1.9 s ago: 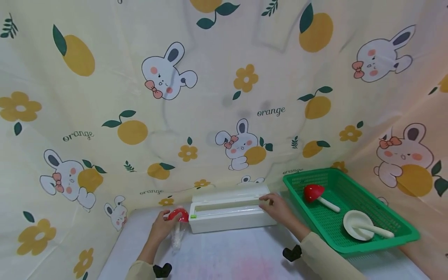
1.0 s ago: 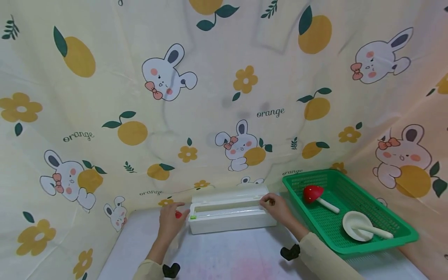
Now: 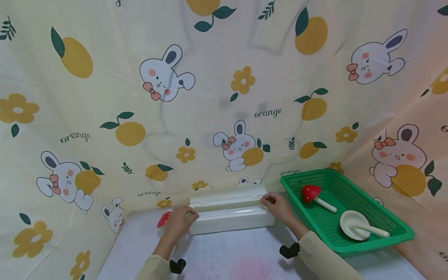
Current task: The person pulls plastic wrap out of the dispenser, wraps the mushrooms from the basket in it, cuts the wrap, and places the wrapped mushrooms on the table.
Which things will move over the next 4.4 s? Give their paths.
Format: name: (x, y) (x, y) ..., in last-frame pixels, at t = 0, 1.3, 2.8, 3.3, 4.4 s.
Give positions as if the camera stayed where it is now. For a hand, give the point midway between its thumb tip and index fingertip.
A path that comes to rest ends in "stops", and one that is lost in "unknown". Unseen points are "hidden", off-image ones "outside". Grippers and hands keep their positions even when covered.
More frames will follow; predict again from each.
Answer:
sheet of clear plastic wrap: (230, 210) (229, 206) (229, 198) (229, 196) (228, 188)
left hand: (203, 216) (202, 204) (199, 193) (197, 187) (194, 176)
right hand: (266, 200) (265, 197) (267, 184) (266, 179) (267, 166)

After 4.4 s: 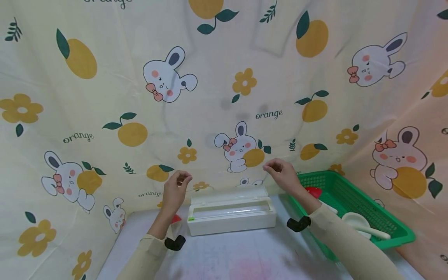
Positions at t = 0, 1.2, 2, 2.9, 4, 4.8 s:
sheet of clear plastic wrap: (229, 189) (227, 184) (229, 197) (235, 219) (235, 251) (238, 259)
left hand: (195, 177) (191, 169) (190, 188) (197, 221) (201, 273) outside
right hand: (268, 167) (268, 157) (275, 175) (285, 200) (285, 253) (287, 276)

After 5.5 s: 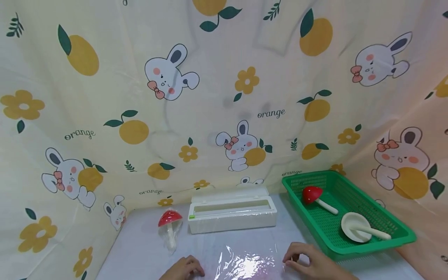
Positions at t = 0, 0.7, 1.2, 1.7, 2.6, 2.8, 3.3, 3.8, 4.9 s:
red mushroom with white stem: (362, 228) (362, 228) (362, 228) (362, 228) (358, 227) (358, 227) (358, 225) (348, 210) (300, 207)
right hand: (290, 261) (310, 226) (337, 214) (356, 216) (360, 225) (360, 226) (361, 223) (355, 209) (309, 205)

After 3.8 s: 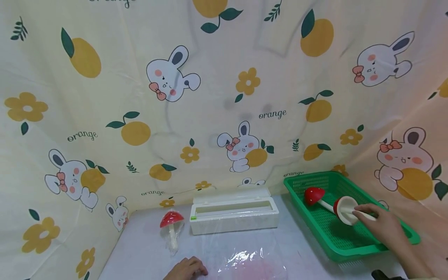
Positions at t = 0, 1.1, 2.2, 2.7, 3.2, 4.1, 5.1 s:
red mushroom with white stem: (351, 212) (302, 207) (241, 244) (235, 240) (234, 244) stops
left hand: (211, 279) (211, 276) (213, 277) (212, 278) outside (211, 272) (223, 238)
right hand: (357, 210) (311, 206) (251, 240) (244, 237) (243, 241) (247, 240) (255, 233)

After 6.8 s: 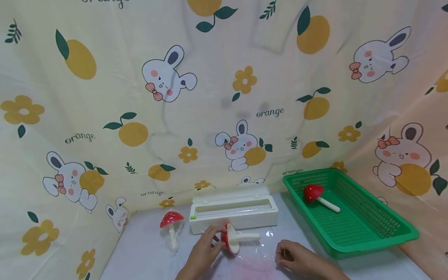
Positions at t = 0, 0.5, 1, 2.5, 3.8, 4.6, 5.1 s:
sheet of clear plastic wrap: (246, 257) (247, 256) (246, 243) (242, 238) (242, 220) (241, 216) (241, 212)
red mushroom with white stem: (235, 238) (235, 237) (235, 236) (234, 234) (232, 216) (232, 211) (231, 208)
left hand: (230, 237) (230, 237) (231, 237) (233, 231) (227, 218) (229, 212) (227, 209)
right hand: (281, 260) (283, 262) (270, 236) (258, 237) (254, 212) (252, 214) (252, 208)

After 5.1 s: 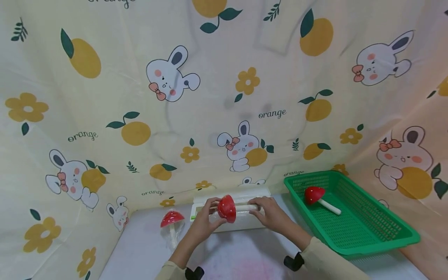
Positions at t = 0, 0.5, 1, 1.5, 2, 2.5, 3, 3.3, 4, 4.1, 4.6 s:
sheet of clear plastic wrap: (242, 213) (240, 204) (240, 198) (240, 194) (240, 191) (240, 188) (240, 188) (241, 196) (239, 210) (239, 212) (238, 215)
red mushroom with white stem: (232, 208) (231, 197) (231, 189) (231, 184) (230, 179) (230, 176) (230, 177) (231, 188) (229, 209) (229, 210) (227, 213)
left hand: (228, 209) (227, 199) (227, 192) (226, 186) (226, 182) (226, 178) (226, 180) (226, 190) (225, 205) stops
right hand: (253, 209) (252, 197) (252, 189) (252, 184) (252, 180) (252, 177) (253, 176) (254, 187) (252, 207) (251, 208) (247, 215)

